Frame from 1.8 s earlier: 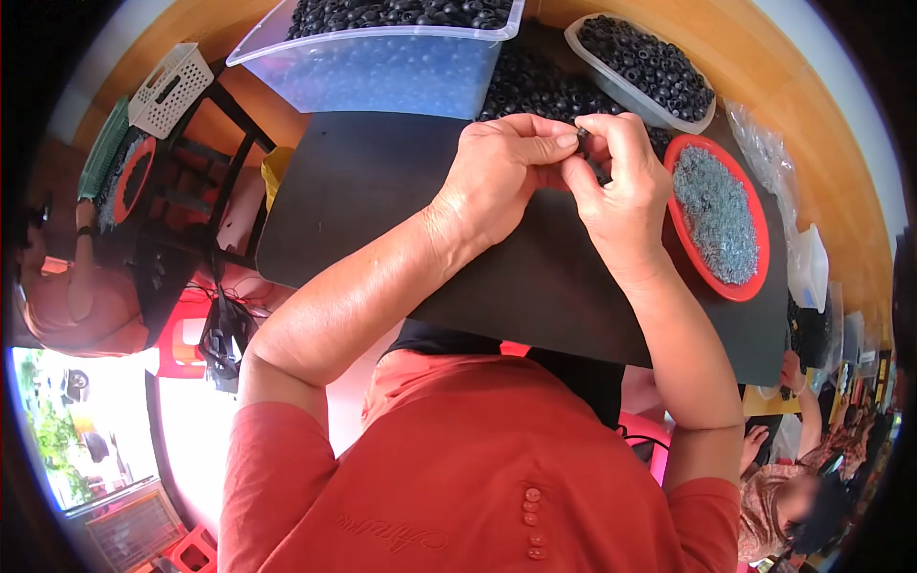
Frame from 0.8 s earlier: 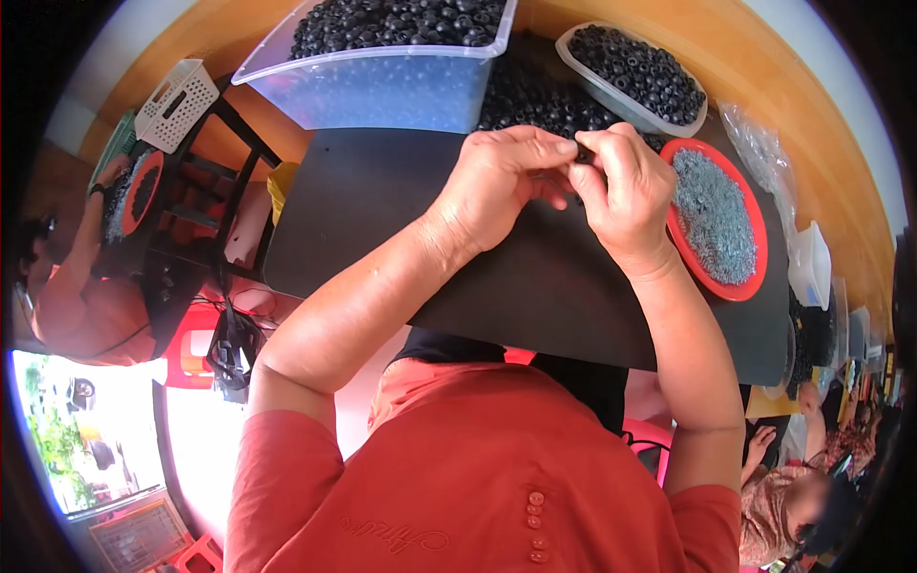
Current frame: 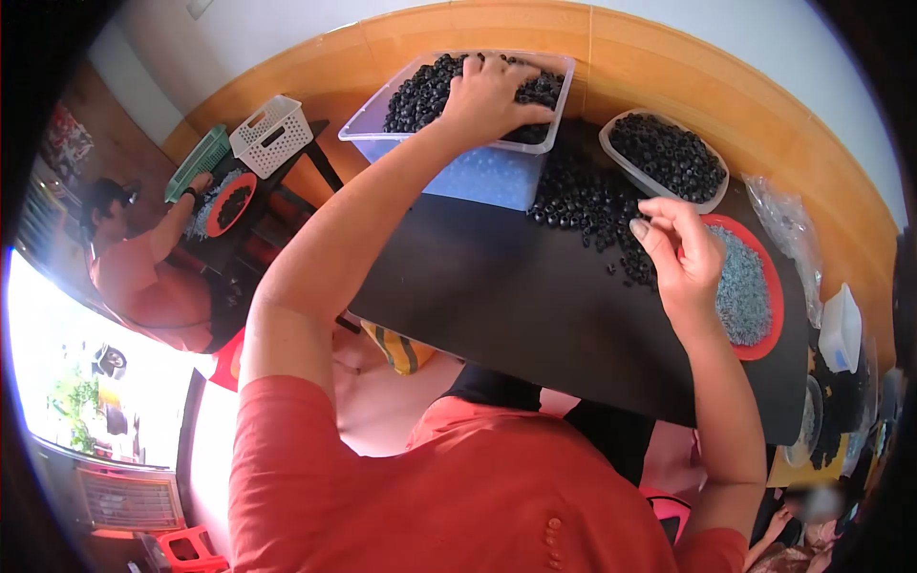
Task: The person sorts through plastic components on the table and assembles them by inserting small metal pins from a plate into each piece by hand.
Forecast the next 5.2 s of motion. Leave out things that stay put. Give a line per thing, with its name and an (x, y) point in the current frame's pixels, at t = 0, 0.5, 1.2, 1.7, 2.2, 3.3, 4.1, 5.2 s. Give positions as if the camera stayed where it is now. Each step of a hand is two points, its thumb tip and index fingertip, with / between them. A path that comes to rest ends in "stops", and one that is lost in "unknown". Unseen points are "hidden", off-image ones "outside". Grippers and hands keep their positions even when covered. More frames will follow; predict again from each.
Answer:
left hand: (545, 110)/(531, 66) (530, 118)/(554, 88) (519, 100)/(548, 73) (493, 106)/(506, 66) (472, 92)/(484, 59) (462, 75)/(457, 43) (471, 125)/(491, 94) (504, 137)/(527, 78)
right hand: (639, 222)/(648, 209) (653, 268)/(651, 259) (647, 274)/(649, 260) (648, 274)/(649, 262) (645, 272)/(646, 262) (645, 272)/(645, 261) (655, 267)/(653, 261) (651, 265)/(650, 259)

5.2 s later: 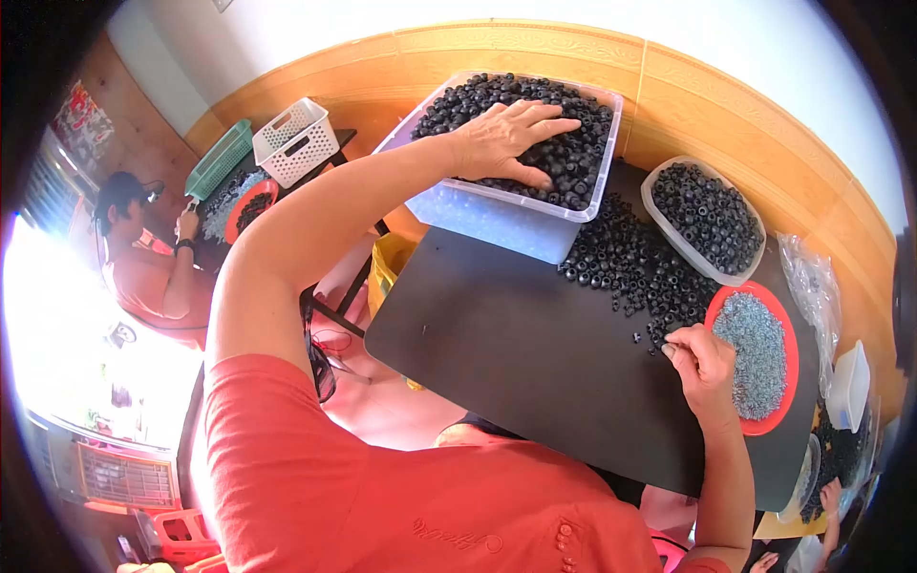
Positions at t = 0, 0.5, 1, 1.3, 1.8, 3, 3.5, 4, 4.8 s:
round black plastic cap: hidden hidden hidden hidden hidden hidden hidden (660, 333) (670, 350)
left hand: (543, 187)/(574, 122) (560, 142)/(589, 104) (569, 133)/(594, 98) (569, 127)/(590, 95) (564, 115)/(574, 80) (603, 290)/(614, 278) (602, 291)/(608, 285) (654, 327)/(654, 324) (661, 340)/(672, 346)
right hand: (677, 344)/(677, 340) (674, 352)/(678, 345) (670, 355)/(677, 347) (674, 352)/(680, 346) (671, 353)/(677, 345) (719, 329)/(724, 327) (718, 331)/(725, 332) (703, 351)/(711, 350) (672, 360)/(679, 354)

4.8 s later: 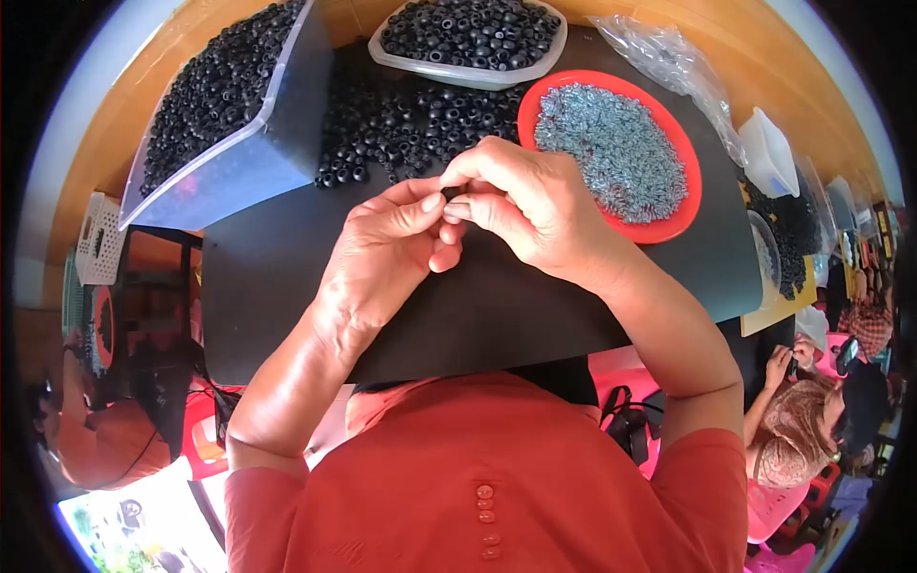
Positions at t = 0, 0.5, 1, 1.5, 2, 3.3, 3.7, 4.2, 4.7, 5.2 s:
round black plastic cap: (451, 193) (447, 195) (460, 204) (477, 219) (477, 217) (439, 198) hidden hidden hidden hidden
left hand: (429, 188)/(458, 186) (428, 191)/(451, 187) (442, 200)/(463, 195) (459, 214)/(478, 209) (458, 212)/(479, 211) (423, 197)/(433, 203) (419, 194)/(433, 201) (398, 175)/(418, 175) (417, 186)/(431, 180) (425, 192)/(436, 189)
right hand: (462, 203)/(463, 190) (588, 171)/(585, 171) (584, 176)/(581, 175) (582, 186)/(574, 182) (572, 189)/(571, 187) (475, 334)/(468, 317) (544, 430)/(542, 425) (521, 291)/(521, 270) (506, 250)/(508, 226) (477, 372)/(475, 366)

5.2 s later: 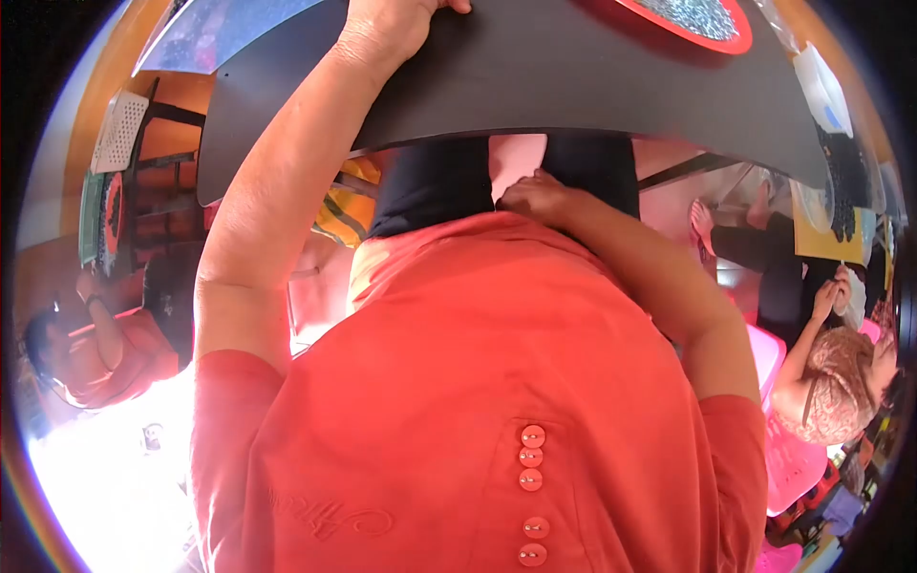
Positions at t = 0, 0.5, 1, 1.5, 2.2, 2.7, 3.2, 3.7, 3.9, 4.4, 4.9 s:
right hand: (508, 214)/(507, 212) (492, 249)/(492, 245) (568, 119)/(541, 103) outside outside outside outside outside outside outside outside

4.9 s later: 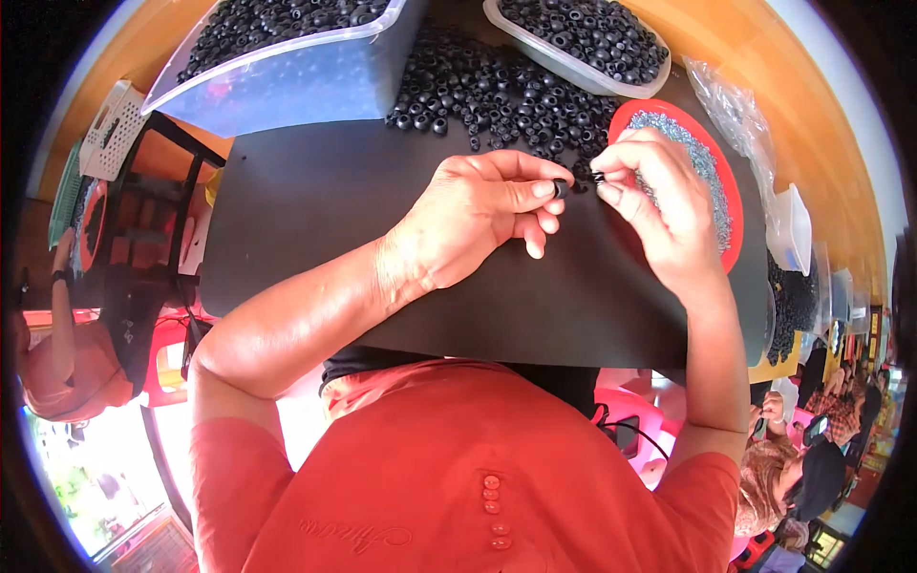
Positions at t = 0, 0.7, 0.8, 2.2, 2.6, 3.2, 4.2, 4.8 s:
small metal pin: (598, 176) (557, 181) (560, 180) hidden hidden hidden hidden hidden
left hand: (544, 181)/(566, 185) (537, 170)/(551, 170) (537, 174)/(549, 174) (533, 175)/(538, 167) (534, 179)/(540, 171) (557, 215)/(557, 226) (564, 334)/(548, 332) (568, 317)/(557, 320)
right hand: (609, 184)/(612, 168) (565, 187)/(562, 166) (568, 190)/(561, 168) (557, 194)/(569, 175) (547, 198)/(556, 172) (571, 195)/(577, 183) (472, 132)/(473, 127) (477, 136)/(477, 127)

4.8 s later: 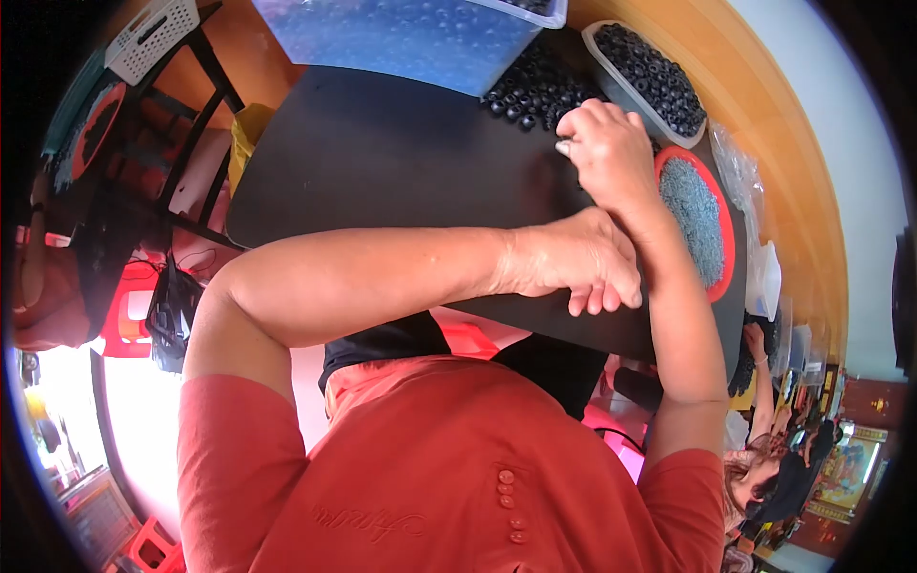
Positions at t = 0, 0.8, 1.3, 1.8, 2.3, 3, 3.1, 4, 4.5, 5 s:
round black plastic cap: hidden hidden hidden hidden hidden hidden hidden hidden (648, 161) (649, 189)
left hand: (639, 297)/(625, 299) (628, 183)/(629, 190) (627, 189)/(626, 191) (621, 188)/(622, 192) (632, 191)/(632, 202) (619, 36)/(636, 17) (610, 114)/(622, 110) (564, 128)/(568, 119) (642, 148)/(650, 159) (635, 174)/(645, 184)
right hand: (567, 140)/(571, 133) (646, 195)/(649, 187) (644, 195)/(648, 186) (623, 203)/(643, 189) (634, 208)/(652, 208) (723, 204)/(742, 201) (728, 207)/(744, 203) (715, 202)/(726, 201) (687, 199)/(698, 189) (657, 198)/(667, 182)

